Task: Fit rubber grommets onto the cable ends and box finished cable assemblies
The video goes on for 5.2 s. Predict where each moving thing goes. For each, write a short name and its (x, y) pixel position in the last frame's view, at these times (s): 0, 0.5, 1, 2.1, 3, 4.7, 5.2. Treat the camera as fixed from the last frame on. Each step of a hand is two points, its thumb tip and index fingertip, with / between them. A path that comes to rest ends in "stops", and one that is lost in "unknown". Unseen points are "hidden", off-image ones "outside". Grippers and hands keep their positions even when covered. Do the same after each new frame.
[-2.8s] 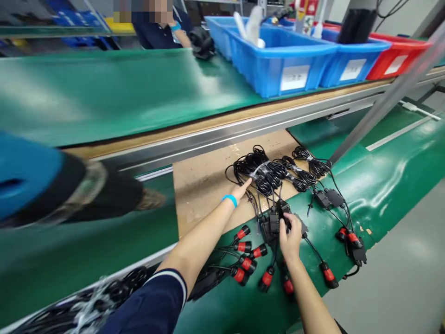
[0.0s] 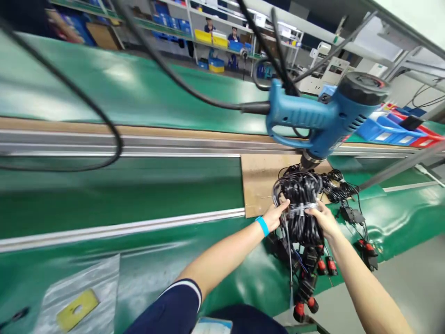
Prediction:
bundle of black cable assemblies with red connectors: (302, 209) (292, 189) (286, 188) (286, 188) (286, 188) hidden hidden
right hand: (306, 208)/(308, 198) (294, 175)/(295, 174) (268, 240)/(265, 234) unknown

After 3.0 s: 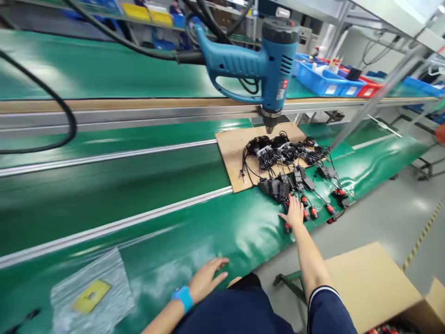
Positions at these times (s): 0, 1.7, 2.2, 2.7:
left hand: (225, 272)/(227, 263) outside unknown
right hand: (280, 211)/(291, 197) outside unknown

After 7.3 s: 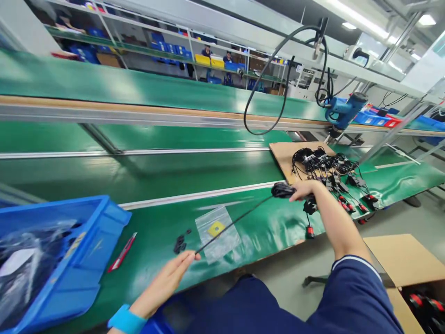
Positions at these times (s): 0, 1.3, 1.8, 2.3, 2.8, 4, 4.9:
coiled black cable with adapter and red connector: (285, 190) (264, 202) (264, 200) (262, 200) (249, 193) (253, 187) (256, 185)
small black rubber grommet: hidden hidden hidden hidden hidden (226, 212) (236, 216)
left hand: (196, 253)/(199, 259) (187, 227)/(185, 222) (215, 234)/(207, 226) (214, 233)/(205, 227) (188, 221)/(189, 218) (229, 213)/(229, 210) (238, 215)/(238, 212)
right hand: (291, 200)/(294, 198) (225, 224)/(223, 224) (228, 224)/(225, 225) (225, 223)/(226, 226) (227, 207)/(225, 206) (239, 208)/(232, 204) (240, 215)/(242, 223)

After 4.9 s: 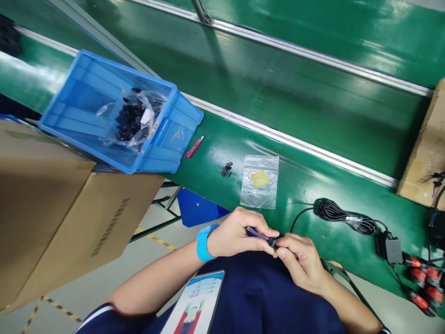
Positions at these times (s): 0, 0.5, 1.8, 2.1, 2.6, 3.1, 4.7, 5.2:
small black rubber grommet: (273, 242) (268, 259) (290, 177) hidden hidden hidden hidden (264, 150)
left hand: (274, 254)/(279, 238) (272, 275)/(275, 256) (236, 221)/(239, 203) (201, 220)/(210, 212) outside outside unknown
right hand: (278, 251)/(274, 260) (276, 266)/(277, 277) (282, 188)/(279, 173) (273, 153)/(277, 141) unknown

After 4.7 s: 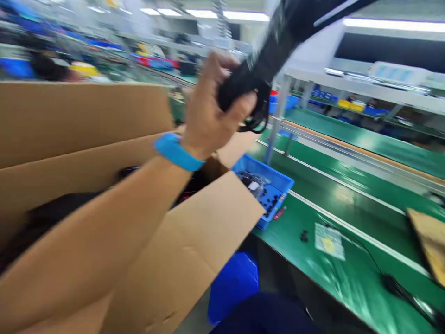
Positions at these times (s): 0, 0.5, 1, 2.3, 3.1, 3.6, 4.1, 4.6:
coiled black cable with adapter and red connector: (268, 60) (389, 274) (372, 288) (419, 295) (395, 271) (394, 275) (397, 283) (395, 284)
left hand: (260, 99)/(251, 82) (398, 267)/(383, 262) (377, 280)/(368, 280) (366, 266)/(362, 268) (332, 246)/(326, 239) (323, 252)/(323, 254) (326, 265)/(323, 266) (326, 265)/(322, 267)

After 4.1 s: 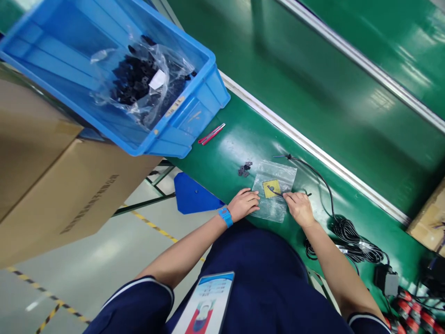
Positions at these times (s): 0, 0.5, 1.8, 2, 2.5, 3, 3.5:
coiled black cable with adapter and red connector: (337, 250) (334, 249) (351, 266) (361, 273) (382, 290) (397, 306) (408, 320)
small black rubber grommet: hidden hidden hidden hidden (294, 214) (301, 236) (317, 288)
left hand: (259, 208)/(257, 207) (260, 208)/(256, 207) (258, 162)/(254, 161) (263, 160)/(259, 162) (292, 219)/(293, 201) (305, 249)/(308, 228) (321, 307)/(323, 281)
right hand: (288, 200)/(282, 196) (286, 198)/(283, 195) (303, 222)/(304, 218) (313, 231)/(314, 226) (322, 247)/(327, 244) (329, 261)/(331, 257) (329, 287)/(325, 282)

